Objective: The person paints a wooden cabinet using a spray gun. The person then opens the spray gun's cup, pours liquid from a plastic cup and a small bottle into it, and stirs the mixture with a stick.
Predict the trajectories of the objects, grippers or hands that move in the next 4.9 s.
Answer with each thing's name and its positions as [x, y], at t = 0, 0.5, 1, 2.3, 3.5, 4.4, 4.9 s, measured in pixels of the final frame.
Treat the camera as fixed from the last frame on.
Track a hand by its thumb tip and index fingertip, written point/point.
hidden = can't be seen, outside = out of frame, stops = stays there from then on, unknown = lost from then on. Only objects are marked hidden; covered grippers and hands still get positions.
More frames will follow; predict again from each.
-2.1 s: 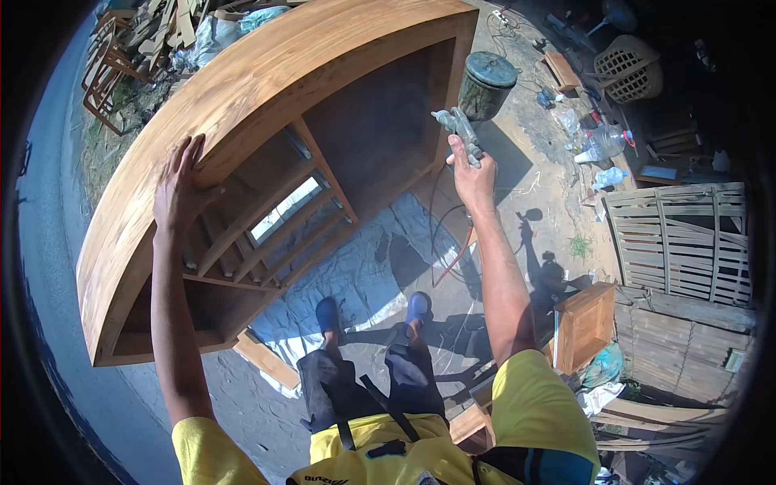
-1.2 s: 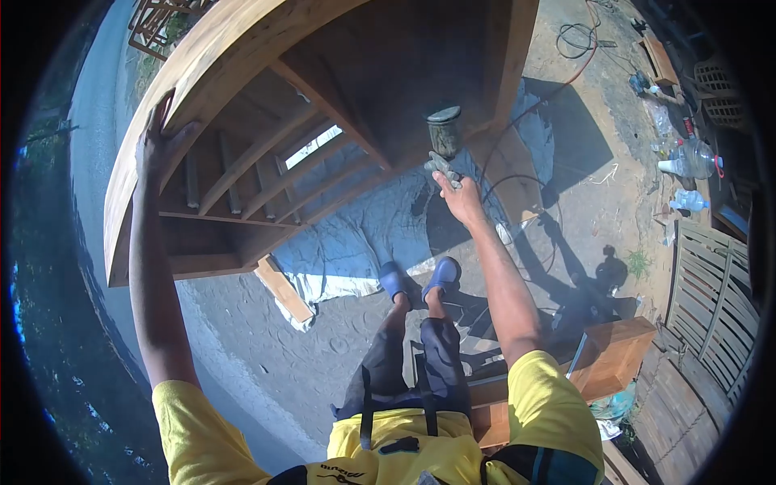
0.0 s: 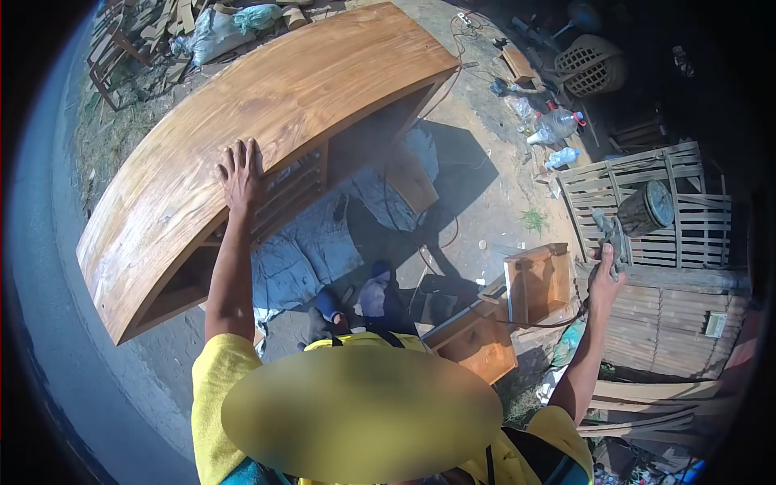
spray gun with metal cup: [628, 224] [569, 207] [430, 196] [184, 345] [142, 393] [167, 351] [287, 220]
left hand: [274, 173]/[250, 139] [332, 187]/[323, 190] outside [245, 448]/[251, 447] [219, 466]/[220, 465] [210, 448]/[212, 448] [236, 429]/[235, 427]
right hand: [609, 243]/[599, 246] [550, 228]/[538, 218] [426, 233]/[416, 227] [189, 374]/[203, 367] [147, 407]/[165, 400] [167, 373]/[191, 365] [267, 254]/[290, 258]

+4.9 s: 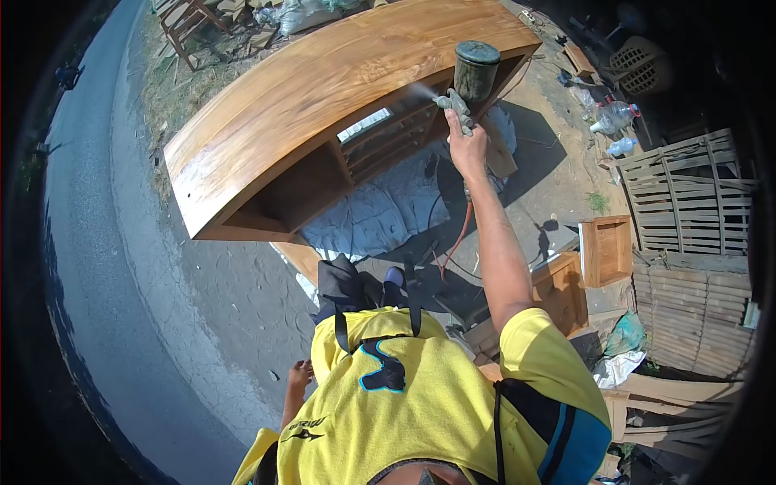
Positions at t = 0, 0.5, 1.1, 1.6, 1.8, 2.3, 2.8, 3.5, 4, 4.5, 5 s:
spray gun with metal cup: [467, 91] [542, 53] [589, 67] [553, 85] [529, 88] [542, 86] [488, 105] [313, 184] [226, 238] [251, 236] [277, 254]
left hand: [309, 359]/[305, 360] [330, 270]/[329, 274] [406, 292]/[401, 297] [420, 265]/[412, 271] [422, 273]/[418, 278] [435, 291]/[431, 295] [395, 306]/[395, 309] [344, 363]/[346, 364] [351, 369]/[355, 370] [337, 369]/[334, 370] [312, 392]/[298, 378]
right hand: [449, 111]/[453, 131] [528, 61]/[527, 78] [576, 71]/[571, 83] [549, 100]/[544, 117] [530, 110]/[529, 123] [538, 105]/[537, 123] [487, 134]/[488, 142] [320, 222]/[339, 220] [244, 271]/[257, 258] [259, 264]/[273, 258] [273, 273]/[282, 273]

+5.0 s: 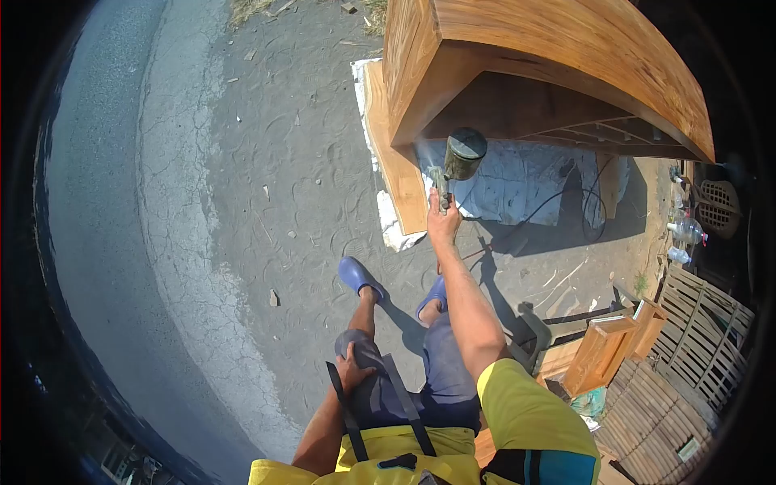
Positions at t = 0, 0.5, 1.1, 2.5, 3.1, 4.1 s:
spray gun with metal cup: [455, 166] [424, 177] [509, 224] [460, 186] [517, 174] [528, 154]
left hand: [373, 370]/[351, 340] [345, 362]/[329, 342] [303, 380]/[288, 357] [281, 350]/[270, 331] [308, 362]/[292, 346] [318, 368]/[299, 347]
right hand: [432, 190]/[437, 196] [406, 190]/[409, 201] [429, 243]/[442, 241] [439, 187]/[434, 192] [497, 178]/[495, 187] [508, 162]/[508, 173]

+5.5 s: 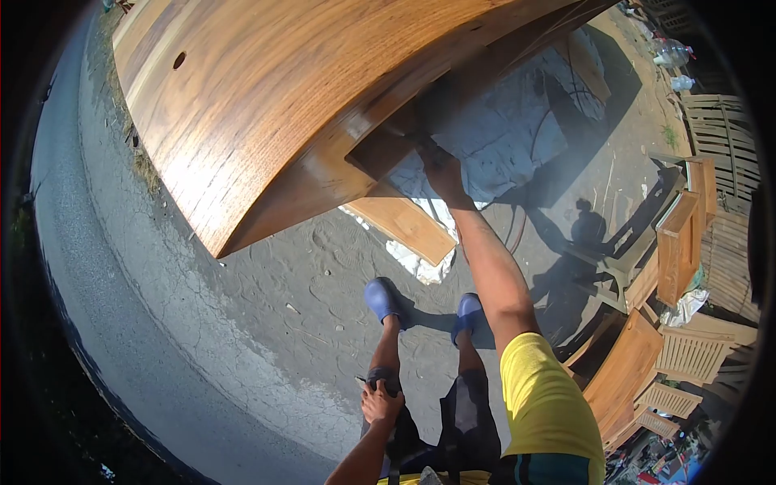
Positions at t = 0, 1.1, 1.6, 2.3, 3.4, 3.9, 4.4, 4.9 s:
spray gun with metal cup: [430, 121] [406, 104] [414, 79] [495, 103] [630, 105] hidden hidden hidden
left hand: [400, 394]/[382, 381] [397, 390]/[379, 378] [394, 390]/[376, 379] [394, 392]/[378, 380] [415, 393]/[394, 382] [362, 417]/[346, 409] [455, 469]/[432, 465] [502, 409]/[473, 408]
right hand: [420, 148]/[424, 147] [403, 131]/[404, 123] [394, 109]/[397, 108] [469, 125]/[475, 135] [607, 147]/[598, 164] [725, 134]/[703, 134] unknown

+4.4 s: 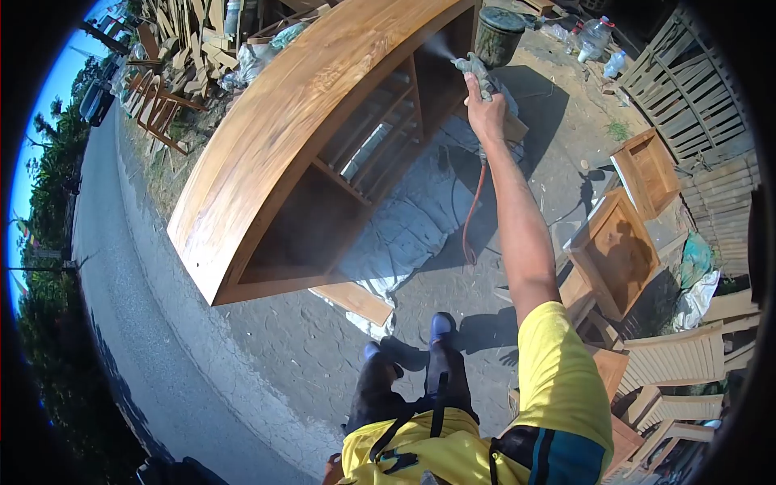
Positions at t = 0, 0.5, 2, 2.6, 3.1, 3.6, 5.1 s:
spray gun with metal cup: [487, 55] [447, 70] [517, 53] [495, 89] [514, 27] [480, 52] [455, 98]
left hand: [345, 450]/[338, 449] [354, 402]/[348, 403] [449, 227]/[435, 239] [470, 203]/[445, 195] [480, 215]/[453, 209] [465, 224]/[444, 219] [458, 224]/[439, 221]
right hand: [466, 74]/[470, 96] [442, 103]/[451, 123] [508, 59]/[508, 71] [489, 95]/[490, 101] [504, 37]/[505, 42] [473, 66]/[478, 71] [457, 108]/[458, 109]

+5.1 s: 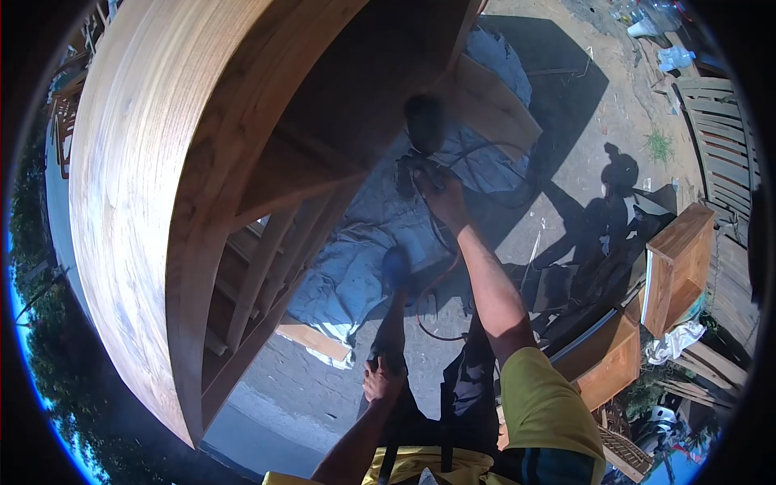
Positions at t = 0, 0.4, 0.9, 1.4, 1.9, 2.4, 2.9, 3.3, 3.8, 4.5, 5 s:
spray gun with metal cup: [420, 139] [463, 76] [411, 104] [505, 104] [481, 153] [469, 148] [475, 120] [451, 164] [423, 221] [313, 320] [334, 301]
left hand: [403, 369]/[381, 354] [406, 366]/[381, 353] [406, 364]/[383, 354] [409, 365]/[385, 352] [417, 368]/[393, 352] [420, 367]/[396, 349] [423, 361]/[395, 345] [438, 365]/[407, 350] [440, 408]/[411, 391] [410, 418]/[389, 399] [398, 422]/[381, 403]
right hand: [420, 172]/[423, 165] [450, 109]/[457, 106] [407, 141]/[412, 133] [478, 120]/[477, 127] [468, 172]/[461, 179] [460, 178]/[459, 174] [467, 147]/[469, 147] [450, 207]/[457, 216] [418, 265]/[434, 258] [326, 352]/[337, 346] [334, 330]/[349, 327]

